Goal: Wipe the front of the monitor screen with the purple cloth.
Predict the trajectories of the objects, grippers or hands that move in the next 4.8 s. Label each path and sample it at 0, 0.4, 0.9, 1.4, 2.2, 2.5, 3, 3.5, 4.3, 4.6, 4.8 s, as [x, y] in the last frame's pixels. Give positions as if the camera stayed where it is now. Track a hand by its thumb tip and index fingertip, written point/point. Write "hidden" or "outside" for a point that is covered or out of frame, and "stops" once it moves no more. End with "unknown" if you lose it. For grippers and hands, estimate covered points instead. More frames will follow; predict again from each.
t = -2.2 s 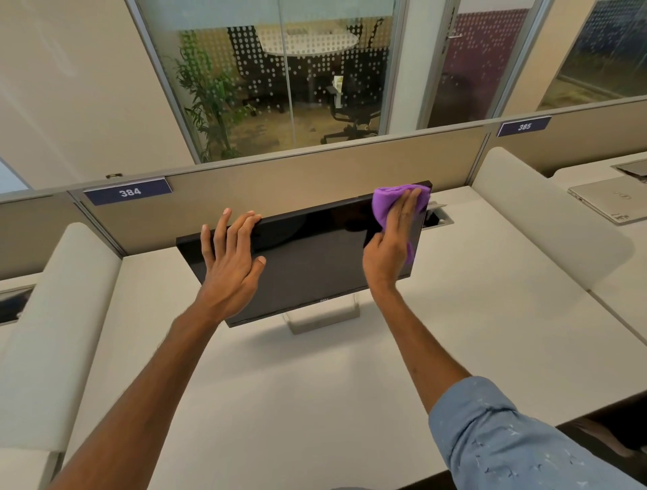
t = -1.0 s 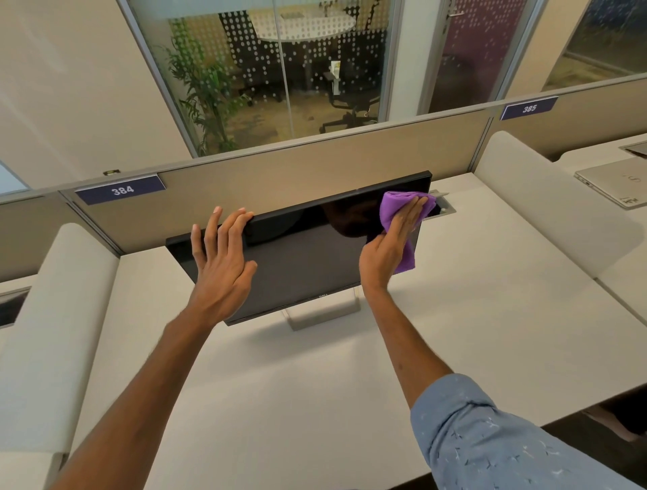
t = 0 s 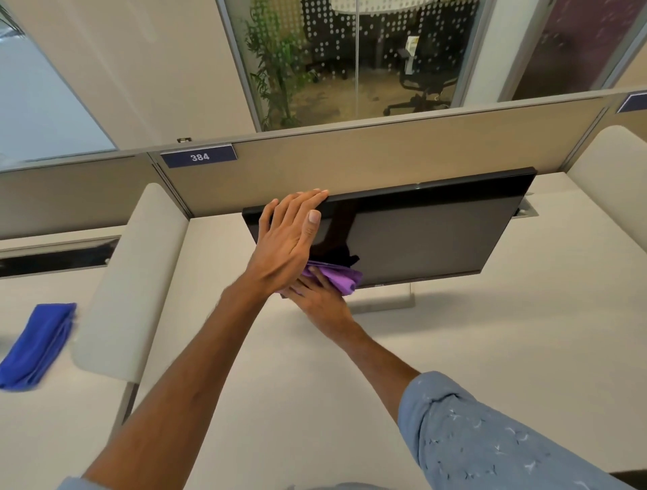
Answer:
purple cloth: [332, 277] [405, 268] [505, 208] [503, 172] [462, 184] [342, 198] [272, 212] [220, 229] [322, 261] [317, 279] [316, 294]
left hand: [311, 214]/[322, 194] [309, 211]/[322, 194] [305, 223]/[292, 182] [292, 265]/[251, 222] [289, 283]/[251, 230] [286, 288]/[252, 232] [282, 290]/[254, 237] [284, 289]/[272, 249] [228, 245]/[226, 204] [259, 225]/[262, 193] [264, 230]/[264, 195]
right hand: [313, 291]/[288, 274] [408, 288]/[400, 253] [481, 237]/[528, 202] [494, 205]/[505, 165] [459, 225]/[466, 173] [346, 243]/[342, 193] [298, 207]/[278, 162] [242, 250]/[214, 209] [331, 281]/[295, 259] [324, 293]/[290, 285] [322, 311]/[291, 298]

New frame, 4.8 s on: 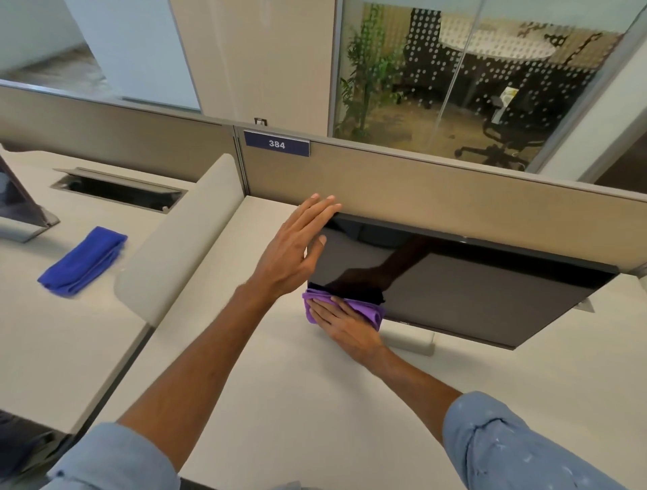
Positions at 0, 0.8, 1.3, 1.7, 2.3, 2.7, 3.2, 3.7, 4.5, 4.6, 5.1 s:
purple cloth: [342, 309] [389, 347] [353, 318] [415, 346] [393, 327] [474, 361] [450, 355] [524, 378] [540, 396] [537, 396] [451, 366]
left hand: [322, 235]/[333, 203] [329, 254]/[335, 205] [359, 260]/[362, 212] [357, 264]/[362, 213] [408, 262]/[408, 220] [406, 257]/[405, 222] [406, 260]/[405, 223] [402, 264]/[406, 225] [405, 269]/[407, 225] [405, 269]/[407, 224] [394, 275]/[409, 225]
right hand: [341, 327]/[317, 304] [386, 365]/[379, 326] [358, 351]/[337, 310] [410, 367]/[396, 322] [396, 349]/[371, 314] [467, 388]/[455, 341] [452, 391]/[434, 347] [509, 404]/[508, 360] [533, 394]/[548, 383] [537, 397]/[563, 385] [457, 369]/[463, 349]

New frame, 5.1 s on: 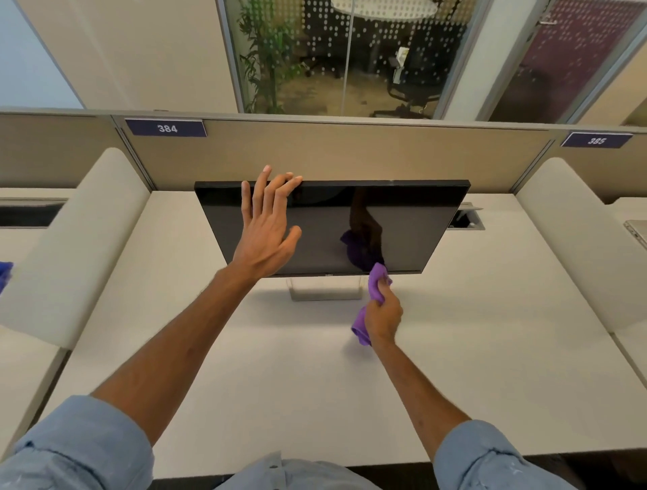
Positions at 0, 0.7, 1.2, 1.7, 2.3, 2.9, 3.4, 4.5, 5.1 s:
purple cloth: [372, 301] [324, 308] [328, 296] [277, 314] [220, 314] [240, 305] [292, 322] [364, 311] [351, 312]
left hand: [294, 228]/[295, 178] [292, 221]/[286, 175] [231, 205]/[230, 172] [211, 208]/[215, 174] [202, 210]/[208, 177] [209, 215]/[209, 180] [221, 208]/[219, 176] [251, 211]/[240, 176] [250, 211]/[240, 175]
right hand: [377, 302]/[379, 284] [330, 300]/[333, 281] [338, 281]/[348, 272] [292, 303]/[300, 284] [223, 302]/[228, 284] [243, 293]/[254, 279] [300, 319]/[296, 293] [357, 325]/[349, 297] [337, 327]/[336, 294]

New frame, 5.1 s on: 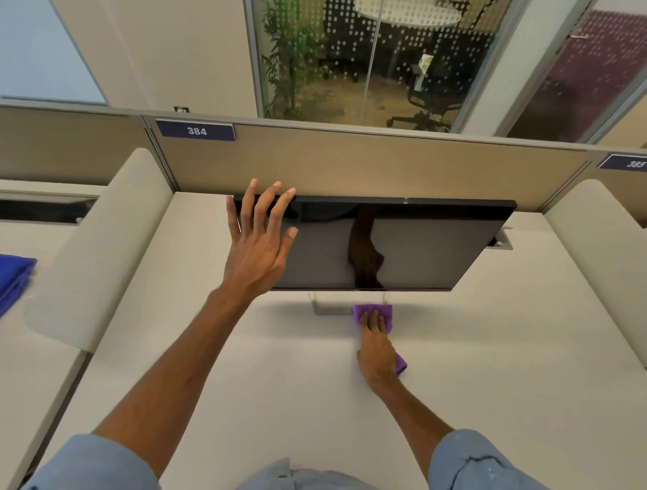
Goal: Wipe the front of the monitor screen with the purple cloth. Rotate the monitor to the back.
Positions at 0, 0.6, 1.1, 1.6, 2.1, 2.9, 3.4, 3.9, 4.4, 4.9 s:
purple cloth: [376, 329] [375, 324] [371, 319] [316, 317] [305, 320] [387, 319] [379, 309] [369, 340] [344, 390] [358, 401]
right hand: [361, 344]/[361, 310] [358, 340]/[363, 304] [362, 332]/[370, 300] [333, 334]/[327, 302] [311, 338]/[306, 306] [382, 337]/[386, 309] [382, 324]/[377, 296] [373, 343]/[369, 316] [353, 402]/[326, 379] [388, 285]/[366, 261]

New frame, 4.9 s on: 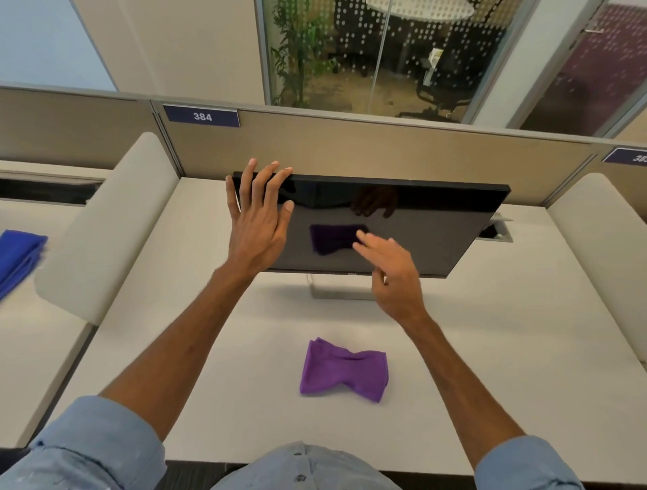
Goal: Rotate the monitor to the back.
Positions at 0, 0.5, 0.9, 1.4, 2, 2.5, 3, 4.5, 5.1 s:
black Dell monitor: [364, 225] [362, 225] [361, 226] [357, 226] [348, 231] [354, 231] [361, 220] [360, 244] [374, 235]
left hand: [287, 202]/[282, 169] [308, 194]/[306, 158] [318, 203]/[309, 169] [324, 215]/[308, 182] [348, 236]/[308, 204] [378, 251]/[338, 214] [401, 250]/[367, 223] [342, 165]/[379, 136] [328, 168]/[347, 144]
right hand: [381, 265]/[360, 241] [419, 181]/[425, 165] [415, 182]/[415, 177] [412, 170]/[407, 166] [392, 157]/[385, 148] [369, 149]/[367, 140] [350, 139]/[348, 127] [363, 193]/[374, 161] [391, 195]/[391, 165]

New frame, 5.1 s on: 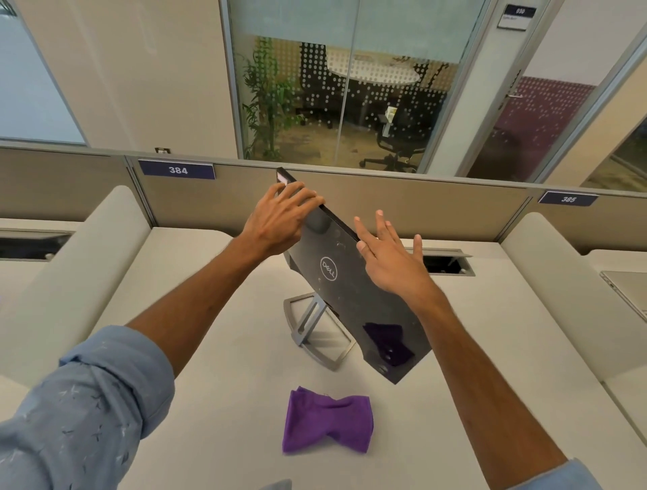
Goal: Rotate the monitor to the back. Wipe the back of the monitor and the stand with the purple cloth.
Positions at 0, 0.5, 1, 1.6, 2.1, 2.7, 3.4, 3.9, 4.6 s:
purple cloth: [329, 420] [329, 420] [329, 420] [329, 420] [329, 420] [323, 420] [286, 302] [259, 243] [255, 263]
black Dell monitor: [349, 280] [340, 265] [332, 260] stops
left hand: [302, 219]/[319, 198] [287, 224]/[302, 208] [291, 234]/[290, 213] [292, 246]/[284, 213] [222, 244]/[214, 212] [206, 245]/[210, 215] [208, 245]/[210, 216] [212, 243]/[209, 216] [206, 244]/[209, 217]
right hand: [362, 243]/[360, 216] [368, 234]/[375, 216] [367, 217]/[364, 208] [359, 215]/[354, 210] [310, 367]/[298, 342] [322, 446]/[297, 410] [296, 309]/[275, 288] [258, 255]/[231, 238] [254, 278]/[216, 263]

